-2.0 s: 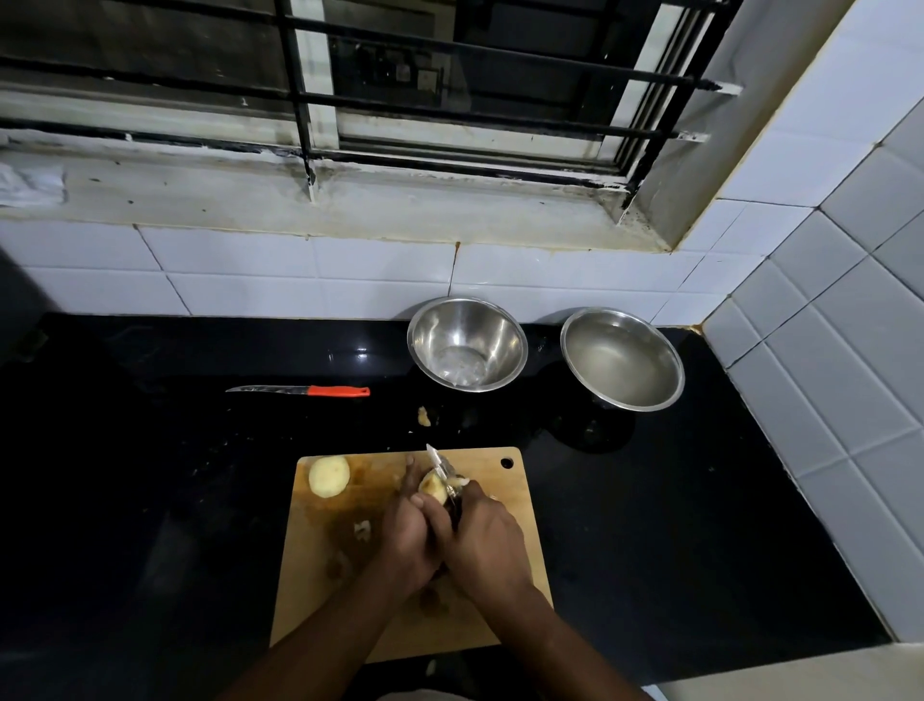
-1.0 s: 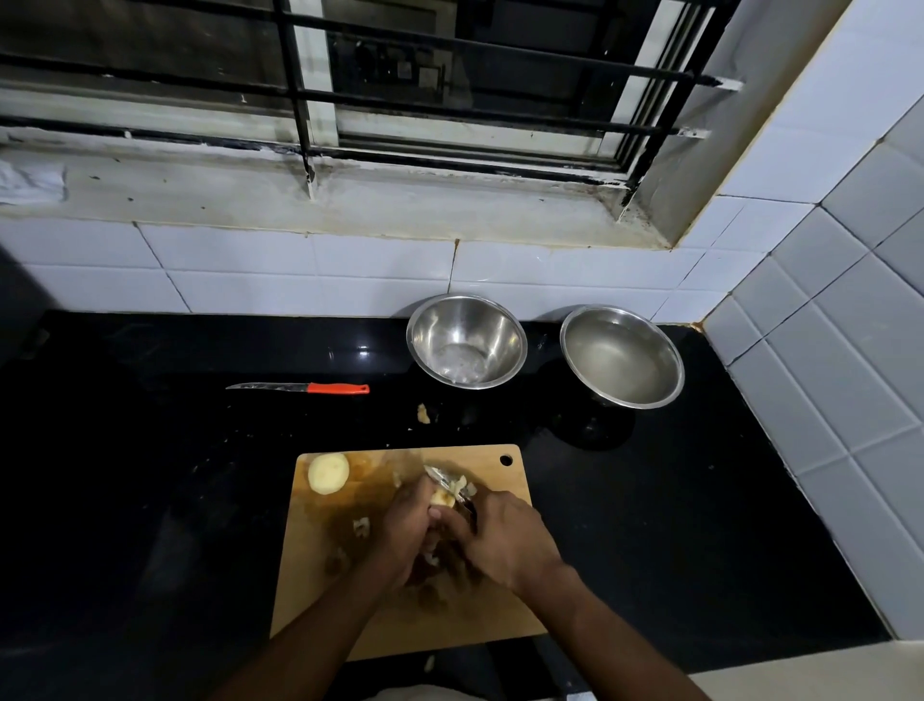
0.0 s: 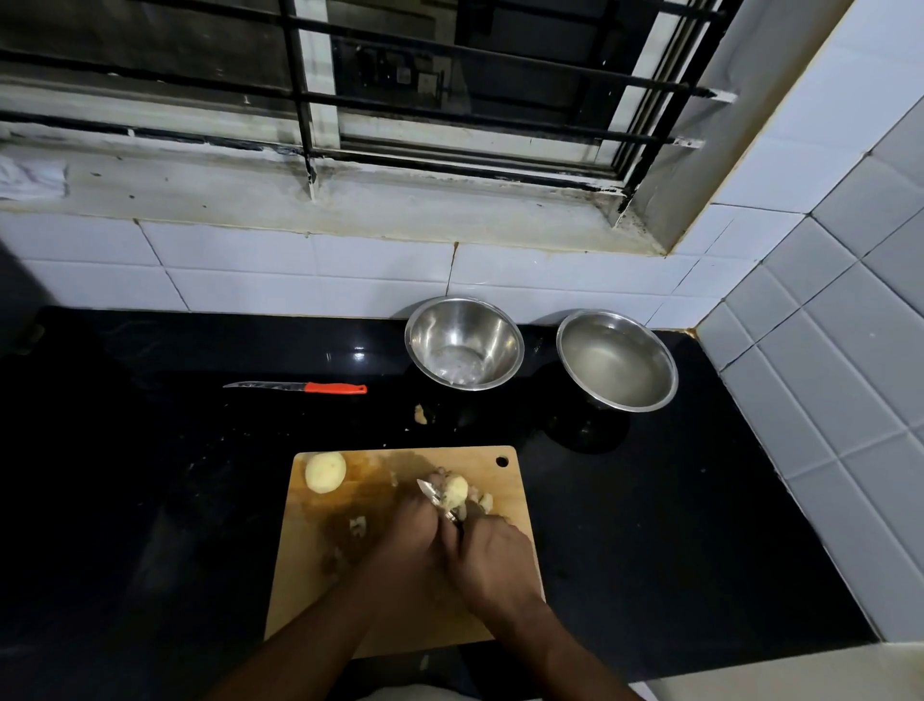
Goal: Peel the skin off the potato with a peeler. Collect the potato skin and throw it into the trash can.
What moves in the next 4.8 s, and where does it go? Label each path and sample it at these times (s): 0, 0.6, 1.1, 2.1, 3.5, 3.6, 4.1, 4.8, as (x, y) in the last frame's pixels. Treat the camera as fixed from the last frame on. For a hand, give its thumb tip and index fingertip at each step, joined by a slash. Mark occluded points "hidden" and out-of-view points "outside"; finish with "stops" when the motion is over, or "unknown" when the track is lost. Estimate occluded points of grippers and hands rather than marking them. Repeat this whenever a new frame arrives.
blue-handled peeler: (452, 517) (490, 531) (467, 532) (426, 532) (447, 558) (442, 553) (447, 523) (308, 400)
peeled potato: (455, 490) (414, 474) (395, 475) (368, 507) (353, 489) stops
left hand: (441, 479)/(465, 510) (402, 459)/(431, 487) (393, 450)/(414, 467) (380, 516)/(374, 499) (313, 487)/(314, 471) (306, 483)/(308, 468) (270, 496)/(272, 476) (276, 485)/(259, 448)

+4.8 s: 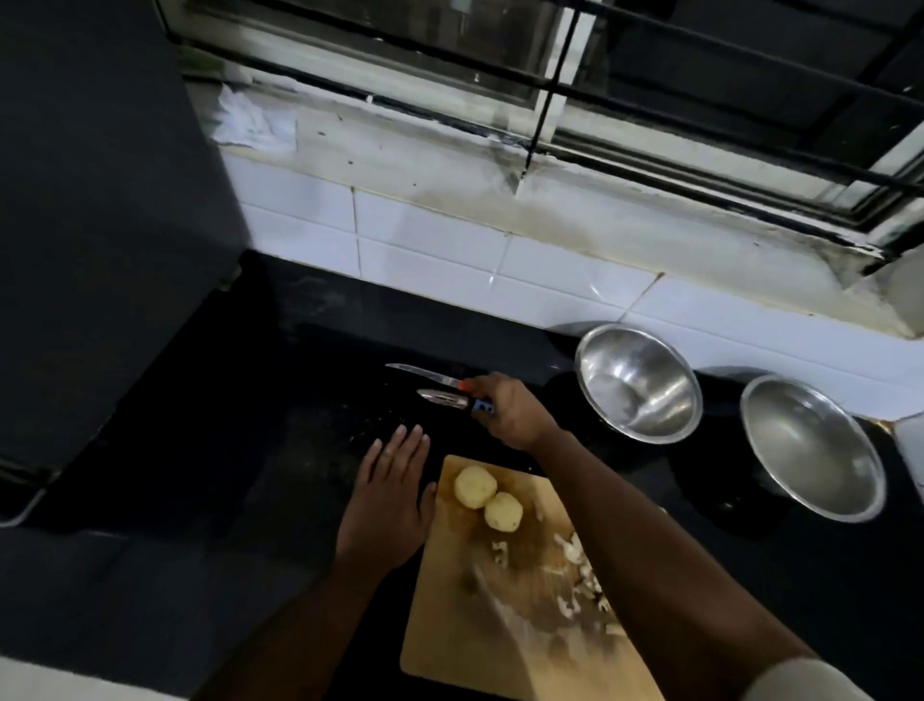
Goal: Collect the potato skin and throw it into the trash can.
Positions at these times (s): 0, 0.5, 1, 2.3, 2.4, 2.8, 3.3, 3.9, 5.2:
pile of potato peels: (580, 575) (580, 575) (580, 575) (590, 569) (587, 570) (580, 583) (582, 586) (720, 668) outside
left hand: (429, 485)/(417, 441) (431, 485)/(419, 441) (431, 483)/(425, 445) (611, 600)/(606, 544) (601, 591)/(599, 547) (603, 595)/(588, 570) (595, 601)/(572, 601) (670, 621)/(679, 657) outside
right hand: (479, 415)/(463, 388) (458, 412)/(450, 387) (653, 531)/(629, 515) (615, 593)/(617, 561) (619, 591)/(620, 568) (613, 604)/(610, 575) (612, 621)/(625, 613) (766, 662)/outside outside

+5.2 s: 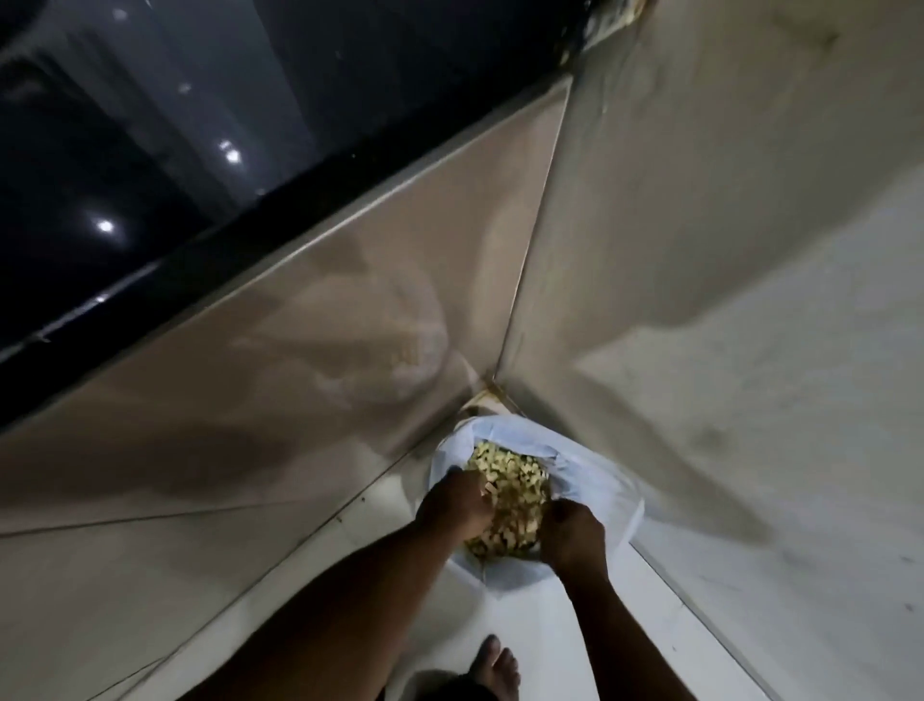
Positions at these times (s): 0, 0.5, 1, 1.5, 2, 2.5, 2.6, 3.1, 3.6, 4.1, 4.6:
pile of potato peels: (513, 517) (512, 509) (510, 495) (510, 495) (510, 495) (510, 495) (510, 495) hidden hidden hidden hidden
left hand: (496, 499)/(484, 488) (518, 515)/(499, 476) (518, 542)/(529, 511) (506, 518)/(494, 502) outside/(454, 685) unknown
right hand: (540, 524)/(539, 536) (533, 523)/(541, 506) (506, 558)/(534, 523) (534, 571)/(553, 538) outside/(592, 697) unknown

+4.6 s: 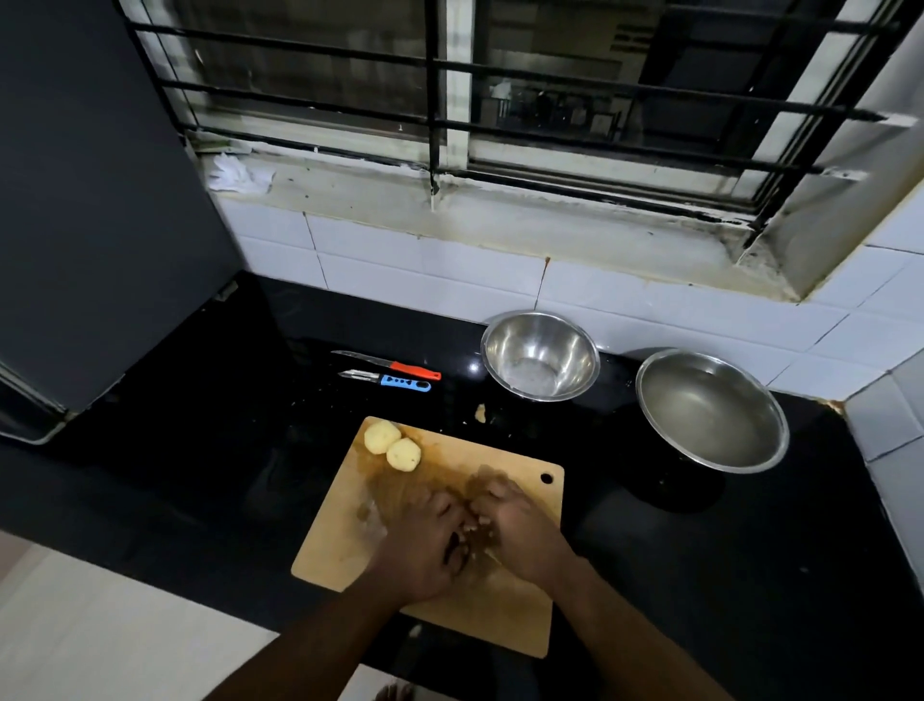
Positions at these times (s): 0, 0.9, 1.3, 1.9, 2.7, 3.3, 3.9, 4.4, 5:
small bunch of potato peel scraps: (469, 532) (459, 555) (457, 550) (461, 557) (456, 559) (441, 569) hidden hidden hidden
pale sliver of potato peel: (414, 630) (414, 630) (414, 630) (414, 630) (414, 630) (414, 630) hidden hidden (383, 506)
left hand: (463, 546)/(470, 521) (445, 554)/(452, 556) (438, 558)/(446, 563) (437, 557)/(432, 568) (434, 567)/(446, 558) (422, 583)/(427, 576) (418, 630)/(418, 624) (423, 630)/(424, 636) (375, 521)/(373, 516)
right hand: (481, 526)/(470, 513) (502, 551)/(497, 538) (495, 550)/(485, 538) (472, 561)/(465, 546) (487, 548)/(475, 536) (467, 559)/(461, 556) (468, 555)/(467, 567) (460, 558)/(459, 554) (501, 431)/(496, 427)

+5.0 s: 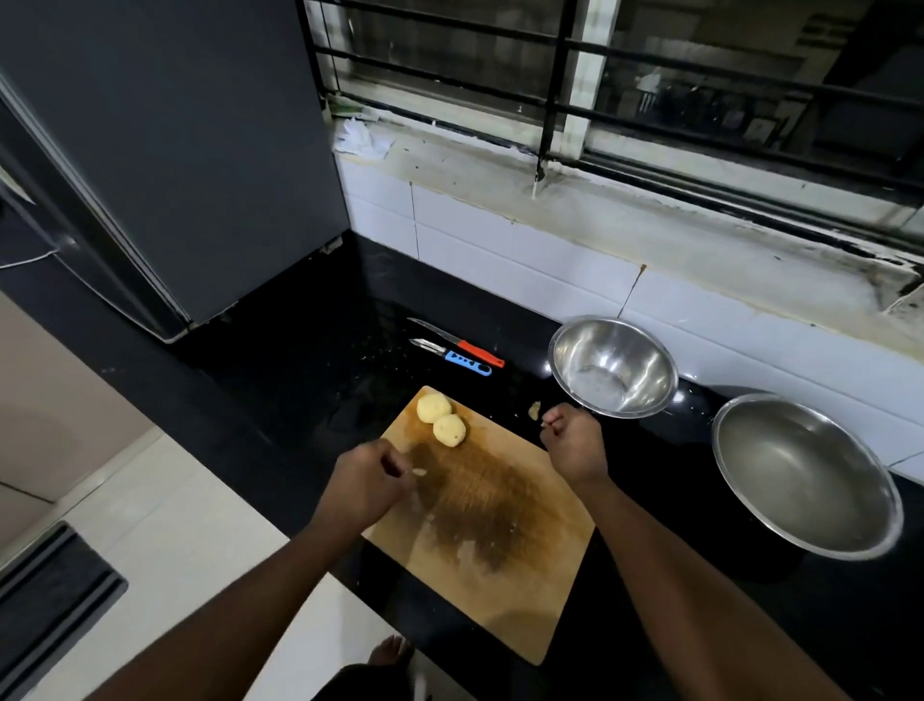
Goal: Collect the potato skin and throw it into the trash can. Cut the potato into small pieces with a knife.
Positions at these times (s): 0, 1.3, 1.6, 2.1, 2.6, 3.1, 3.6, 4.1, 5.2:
small bunch of potato peel scraps: hidden (619, 634) outside outside outside hidden hidden hidden hidden
pale sliver of potato peel: (417, 471) (598, 573) outside outside hidden hidden hidden hidden hidden
left hand: (406, 483)/(405, 478) (593, 596)/(589, 587) outside outside outside outside outside (505, 498)/(510, 501) (362, 416)/(353, 385)
right hand: (550, 433)/(545, 428) (621, 666)/(625, 652) outside outside outside outside outside (571, 583)/(561, 576) (498, 367)/(489, 363)

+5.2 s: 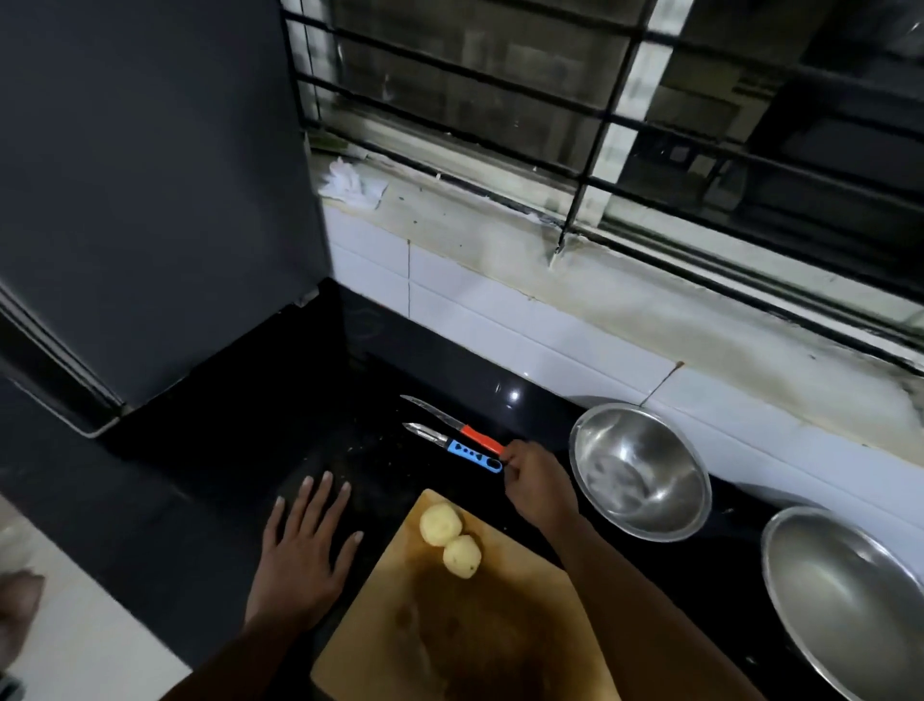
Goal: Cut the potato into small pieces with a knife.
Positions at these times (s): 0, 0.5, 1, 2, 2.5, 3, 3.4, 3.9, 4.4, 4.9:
peeled potato: (462, 556) (462, 556) (462, 556) (487, 579) (508, 633) (502, 638) stops
orange-handled knife: (461, 426) (464, 419) (542, 560) (579, 672) (554, 654) (550, 664) (544, 677) (508, 676) (501, 676) (501, 674)
left hand: (352, 537)/(340, 490) (353, 536)/(339, 489) (353, 540)/(342, 495) (496, 618)/(508, 574) (520, 661)/(519, 623) (501, 652)/(508, 623) (495, 649)/(503, 625) stops
right hand: (514, 468)/(502, 461) (481, 434)/(484, 421) (532, 568)/(541, 578) (577, 692)/(566, 694) (544, 672)/(529, 679) (543, 674)/(537, 673) (536, 686)/(524, 700) (500, 695)/outside (488, 699)/outside (489, 699)/outside

